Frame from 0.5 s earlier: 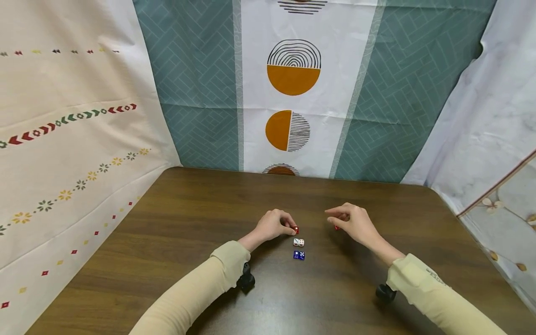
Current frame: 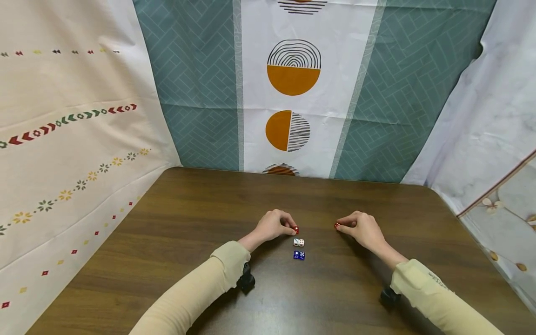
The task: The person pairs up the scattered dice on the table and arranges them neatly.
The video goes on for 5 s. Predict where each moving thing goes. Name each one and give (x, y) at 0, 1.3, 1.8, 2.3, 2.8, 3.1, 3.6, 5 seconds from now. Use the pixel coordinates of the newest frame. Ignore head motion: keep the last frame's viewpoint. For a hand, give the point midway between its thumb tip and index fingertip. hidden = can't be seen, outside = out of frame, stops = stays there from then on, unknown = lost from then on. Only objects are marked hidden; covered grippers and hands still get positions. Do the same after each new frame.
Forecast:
red die: (337, 225) (315, 226) (305, 229) stops
right hand: (335, 225) (313, 228) (302, 231) stops

